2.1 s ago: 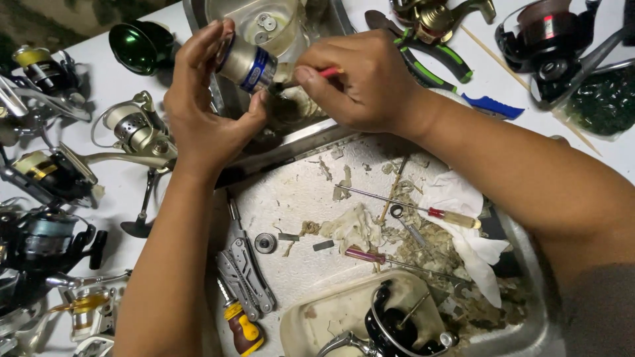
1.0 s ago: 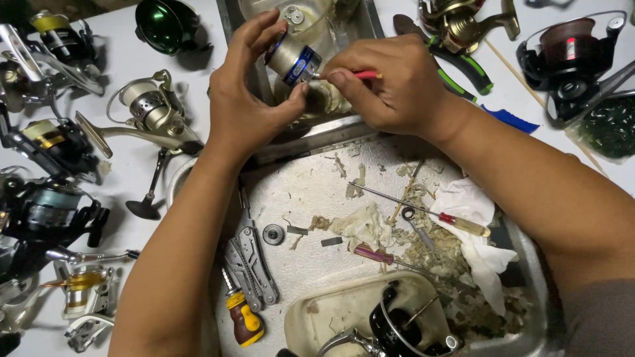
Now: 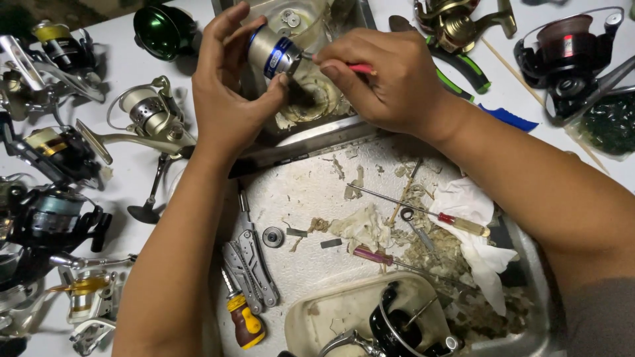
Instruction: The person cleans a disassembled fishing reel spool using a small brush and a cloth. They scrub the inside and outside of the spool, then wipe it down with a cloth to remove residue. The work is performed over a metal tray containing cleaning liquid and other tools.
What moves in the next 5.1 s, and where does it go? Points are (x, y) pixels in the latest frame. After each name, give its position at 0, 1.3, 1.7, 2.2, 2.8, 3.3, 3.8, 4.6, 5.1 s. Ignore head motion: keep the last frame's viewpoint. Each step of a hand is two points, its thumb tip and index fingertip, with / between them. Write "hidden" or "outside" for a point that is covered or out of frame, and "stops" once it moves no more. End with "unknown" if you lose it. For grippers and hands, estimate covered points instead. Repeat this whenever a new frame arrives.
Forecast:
small red-handled brush: (347, 66) (338, 76) (342, 64) (341, 69) (346, 69) (345, 69) (343, 66) (345, 68) (343, 71)
left hand: (282, 71)/(245, 12) (277, 68)/(233, 10) (281, 74)/(241, 14) (285, 76)/(255, 21) (286, 78)/(258, 23) (286, 79)/(259, 25) (278, 73)/(242, 17) (285, 73)/(244, 18) (280, 71)/(240, 16)

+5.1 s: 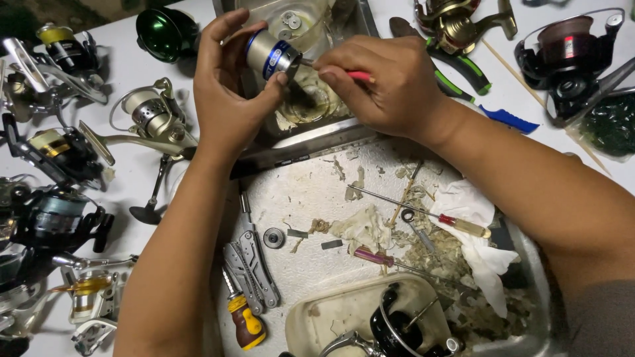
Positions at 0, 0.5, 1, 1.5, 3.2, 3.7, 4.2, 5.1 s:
small red-handled brush: (347, 73) (344, 77) (368, 41) (345, 72) (369, 101) (357, 107) stops
crumpled stained cloth: (362, 229) (362, 229) (362, 229) (362, 229) (362, 229) (362, 229) (380, 197) (371, 72)
left hand: (285, 73)/(245, 19) (270, 64)/(232, 15) (236, 39)/(243, 30) (279, 66)/(249, 28) unknown
right hand: (323, 73)/(319, 73) (322, 79)/(315, 73) (390, 29)/(363, 40) (326, 72)/(318, 68) (384, 102)/(374, 91) (389, 213)/(379, 196) (390, 189)/(374, 179) (367, 71)/(344, 76)

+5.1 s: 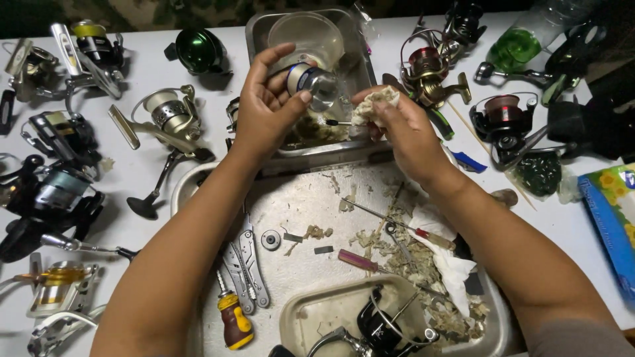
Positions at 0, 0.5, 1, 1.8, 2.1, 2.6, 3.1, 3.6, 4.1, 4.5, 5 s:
silver and blue reel spool: (310, 84) (327, 98) (325, 115) (348, 103) (343, 106) (343, 109) (332, 115) (329, 118) (329, 125) (329, 119) (338, 109)
crumpled stained cloth: (375, 105) (361, 125) (363, 130) (368, 140) (354, 141) hidden hidden hidden (355, 138) (347, 153) (351, 146)
left hand: (310, 95)/(291, 51) (331, 110)/(328, 81) (335, 118)/(334, 99) (354, 121)/(338, 83) (348, 119)/(339, 90) (351, 129)/(343, 93) (339, 121)/(341, 108) (346, 127)/(336, 109) (343, 124)/(325, 139) (343, 132)/(336, 119) (351, 133)/(343, 92)
right hand: (376, 102)/(356, 104) (365, 128)/(352, 111) (341, 142)/(339, 139) (370, 138)/(357, 120) (353, 141)/(348, 121) (352, 129)/(353, 126) (341, 128)/(349, 127) (351, 128)/(350, 133) (350, 125)/(344, 131) (352, 154)/(345, 137) (359, 141)/(351, 128)

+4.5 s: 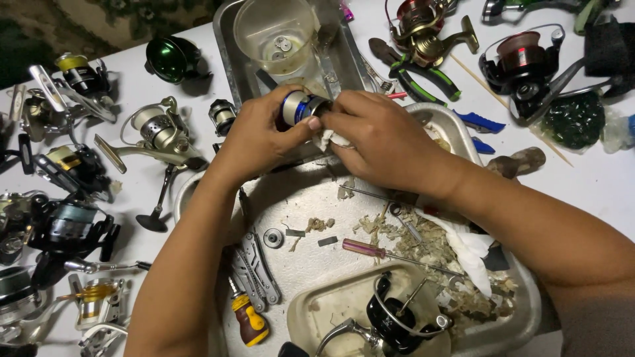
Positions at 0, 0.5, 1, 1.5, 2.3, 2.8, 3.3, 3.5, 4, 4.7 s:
silver and blue reel spool: (303, 109) (308, 97) (301, 95) (308, 93) (308, 91) (293, 89) (297, 98) (309, 103) (314, 104) (309, 107)
crumpled stained cloth: (333, 140) (336, 132) (340, 125) (343, 116) (345, 99) (358, 86) (323, 124) (348, 97) (354, 93) (342, 122)
left hand: (319, 121)/(313, 106) (325, 122)/(311, 77) (318, 116)/(306, 78) (327, 122)/(307, 67) (324, 120)/(292, 58) (314, 116)/(281, 51) (325, 123)/(294, 68) (330, 127)/(304, 74) (332, 129)/(308, 73) (332, 129)/(310, 75)
right hand: (336, 142)/(323, 125) (341, 126)/(330, 113) (342, 96)/(327, 90) (332, 122)/(312, 112) (349, 101)/(349, 106) (354, 87)/(344, 75) (333, 117)/(315, 113) (361, 112)/(325, 100) (347, 100)/(326, 83) (331, 120)/(325, 110)

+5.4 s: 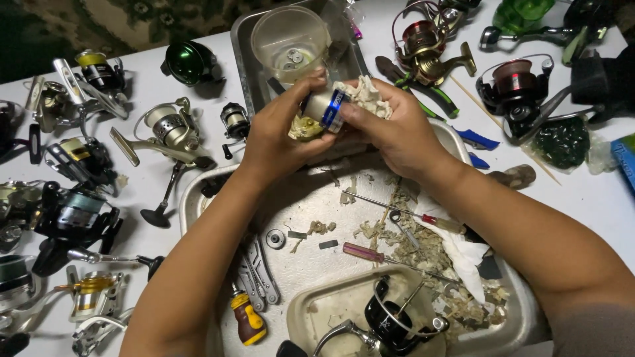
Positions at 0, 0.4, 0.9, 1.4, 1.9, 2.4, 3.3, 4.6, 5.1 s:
silver and blue reel spool: (325, 107) (322, 102) (321, 108) (327, 105) (313, 86) (306, 86) (316, 107) (320, 110) (311, 102)
crumpled stained cloth: (369, 98) (356, 117) (349, 120) (356, 119) (373, 98) (385, 81) (345, 147) (351, 146) (380, 106)
left hand: (336, 134)/(321, 83) (345, 135)/(318, 63) (343, 139)/(325, 80) (342, 139)/(328, 72) (322, 114)/(304, 64) (301, 96)/(300, 64) (329, 121)/(321, 89) (325, 123)/(322, 87) (307, 114)/(306, 75)
right hand: (343, 109)/(340, 90) (336, 135)/(339, 95) (336, 137)/(338, 94) (332, 137)/(344, 87) (350, 109)/(357, 85) (368, 87)/(366, 58) (359, 127)/(340, 125) (358, 129)/(331, 128) (354, 111)/(345, 92)

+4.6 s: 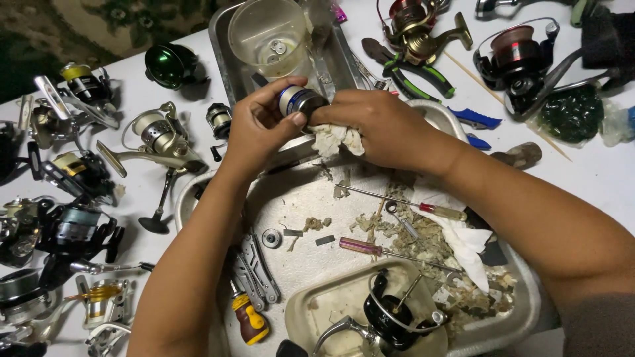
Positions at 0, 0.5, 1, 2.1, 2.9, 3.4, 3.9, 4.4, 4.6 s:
silver and blue reel spool: (302, 104) (290, 97) (299, 99) (298, 94) (281, 99) (298, 109) (310, 126) (314, 113) (312, 109)
crumpled stained cloth: (336, 140) (360, 96) (330, 141) (332, 112) (354, 90) (344, 109) (342, 123) (352, 107) (353, 105)
left hand: (307, 118)/(302, 80) (285, 111)/(283, 69) (309, 125)/(294, 72) (309, 123)/(291, 67) (254, 88)/(286, 79) (287, 93)/(301, 106) (322, 107)/(324, 114) (332, 130)/(311, 86) (329, 127)/(310, 84)
right hand: (342, 121)/(314, 122) (333, 103)/(321, 84) (358, 124)/(314, 112) (327, 117)/(313, 119) (360, 58)/(346, 86) (328, 107)/(319, 91) (315, 115)/(319, 101) (332, 125)/(324, 87) (334, 124)/(328, 83)

